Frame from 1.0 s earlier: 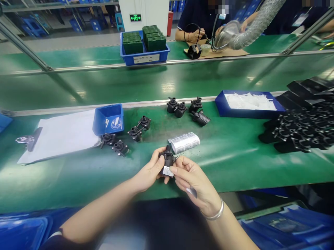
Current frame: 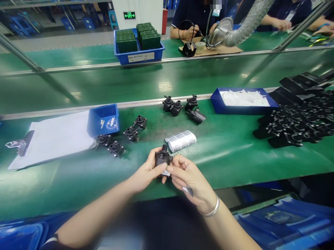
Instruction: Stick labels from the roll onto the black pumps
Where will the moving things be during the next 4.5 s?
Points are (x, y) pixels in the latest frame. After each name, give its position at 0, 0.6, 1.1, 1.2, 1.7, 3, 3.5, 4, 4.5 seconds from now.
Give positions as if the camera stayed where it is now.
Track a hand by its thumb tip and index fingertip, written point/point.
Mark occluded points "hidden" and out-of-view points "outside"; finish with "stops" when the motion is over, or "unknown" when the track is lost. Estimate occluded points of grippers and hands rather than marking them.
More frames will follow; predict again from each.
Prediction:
black pump: (163, 160) (138, 148) (135, 143) (134, 143) (128, 144) stops
black pump: (176, 108) (176, 108) (176, 108) (176, 108) (181, 109) (164, 155) (169, 156) stops
small white label: (188, 191) (181, 166) (187, 162) (189, 163) (206, 165) (179, 173) (173, 166) (178, 161) (176, 164)
left hand: (166, 164)/(166, 150) (147, 153)/(141, 142) (139, 152)/(138, 138) (146, 150)/(149, 133) (182, 114)/(187, 108) (169, 149)/(170, 146) (165, 150)/(170, 145) stops
right hand: (168, 166)/(179, 168) (185, 163)/(188, 156) (193, 161)/(195, 155) (196, 159)/(197, 154) (212, 160)/(213, 158) (184, 170)/(190, 164) (178, 164)/(183, 158) (182, 161)/(187, 155) (182, 163)/(186, 157)

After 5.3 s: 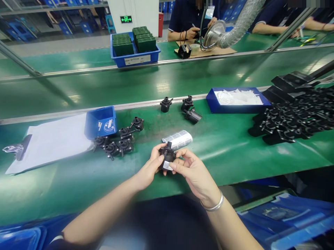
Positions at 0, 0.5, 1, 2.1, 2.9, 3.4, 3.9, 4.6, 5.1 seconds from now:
black pump: (168, 156) (168, 156) (167, 157) (97, 177) (100, 164) hidden hidden hidden hidden
bunch of black pumps: (119, 140) (119, 140) (119, 140) (119, 140) (118, 151) (167, 175) (280, 229) outside hidden
left hand: (164, 154)/(167, 146) (165, 156)/(167, 145) (169, 161)/(167, 145) (115, 172)/(99, 163) (112, 163)/(107, 142) unknown
right hand: (172, 163)/(178, 158) (172, 163)/(177, 158) (172, 164)/(177, 159) (151, 159)/(149, 129) (125, 164)/(115, 136) unknown

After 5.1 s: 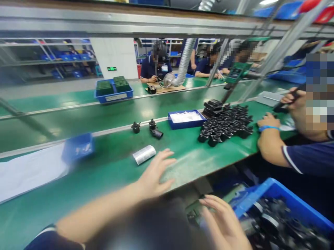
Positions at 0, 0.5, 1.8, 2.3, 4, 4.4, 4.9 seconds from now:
curled label sheet: (145, 154) (141, 154) (132, 164) (137, 168) (136, 169) (130, 166) (127, 169)
bunch of black pumps: hidden hidden hidden (204, 131) (153, 138) stops
left hand: (174, 180)/(178, 162) (137, 163)/(137, 148) (129, 164)/(132, 162) (130, 170)/(133, 167) (130, 173)/(135, 169) (126, 168)/(130, 164) (125, 166)/(126, 167)
right hand: (197, 205)/(195, 198) (142, 152)/(147, 143) (146, 151)/(147, 148) (202, 124)/(209, 123) (136, 125)/(137, 119) (129, 132)/(129, 129) (130, 166)/(132, 168)

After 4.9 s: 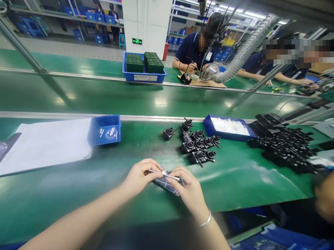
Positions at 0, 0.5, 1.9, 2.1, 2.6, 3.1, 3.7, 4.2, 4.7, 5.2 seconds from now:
curled label sheet: (166, 182) (164, 179) (158, 174) (157, 174) (156, 172) (160, 172) (173, 166) stops
black pump: (169, 133) (169, 133) (169, 133) (169, 133) (169, 133) (169, 133) (169, 131) (169, 167) (166, 170) (165, 171)
small white label: hidden hidden hidden hidden hidden hidden (192, 173) (176, 176) (166, 180) (165, 179)
small white label: hidden hidden hidden hidden hidden hidden hidden (202, 213) (193, 208) (192, 208)
left hand: (162, 174)/(162, 176) (161, 171)/(157, 174) (157, 170)/(156, 157) (156, 171)/(156, 157) (159, 175)/(158, 156) (158, 171)/(157, 155) (175, 137)/(172, 126) (166, 164)/(170, 153) (161, 165)/(167, 156) (160, 164)/(166, 156)
right hand: (168, 177)/(169, 179) (167, 173)/(168, 178) (168, 168)/(172, 159) (166, 170)/(166, 164) (160, 168)/(160, 166) (168, 182)/(171, 185) (195, 172)/(194, 175) (178, 176)/(180, 184) (169, 175)/(170, 188) (168, 175)/(169, 188)

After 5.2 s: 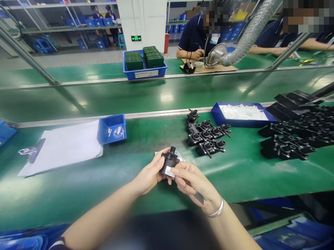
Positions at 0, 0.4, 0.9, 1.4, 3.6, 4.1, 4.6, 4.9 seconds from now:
black pump: (170, 163) (170, 163) (170, 163) (171, 163) (129, 150) stops
black pump: hidden hidden hidden hidden (204, 140) (200, 138) (170, 155) (163, 155)
small white label: hidden hidden hidden hidden (212, 180) (216, 179) (199, 172) (186, 176)
small white label: (199, 198) (198, 199) (199, 198) (199, 198) (234, 204) (243, 211) (225, 199) (211, 202)
left hand: (164, 157)/(170, 149) (166, 158)/(172, 150) (166, 159)/(171, 150) (167, 160)/(172, 151) (129, 158)/(125, 142) (199, 146)/(204, 133) (162, 149)/(164, 137) (161, 155)/(165, 150)
right hand: (172, 167)/(174, 180) (172, 168)/(174, 180) (172, 168)/(175, 181) (172, 169)/(175, 181) (214, 170)/(212, 168) (221, 175)/(220, 172) (203, 169)/(204, 170) (190, 172)/(193, 173)

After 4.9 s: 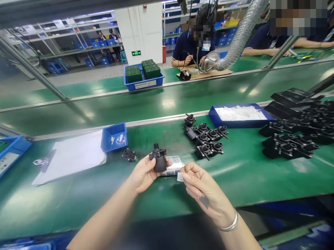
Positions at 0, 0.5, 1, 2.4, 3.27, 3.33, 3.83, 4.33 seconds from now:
black pump: (159, 158) (162, 163) (164, 165) (165, 164) (154, 161) (152, 160) (139, 163) (120, 163)
small white label: (181, 177) (169, 175) (167, 174) (166, 175) (153, 170) (151, 167) hidden hidden
small white label: (205, 201) (192, 197) (187, 194) hidden (188, 185) (189, 187) (185, 169) (215, 177)
left hand: (157, 159)/(162, 154) (160, 162)/(163, 151) (160, 162)/(163, 152) (161, 165)/(163, 153) (165, 167)/(159, 155) (163, 165)/(157, 158) (146, 170)/(139, 156) (124, 171)/(107, 152)
right hand: (184, 174)/(188, 175) (172, 171)/(179, 173) (169, 170)/(179, 173) (168, 171)/(176, 172) (183, 163)/(187, 162) (185, 162)/(189, 163) (187, 166)/(187, 168) (220, 167)/(223, 166)

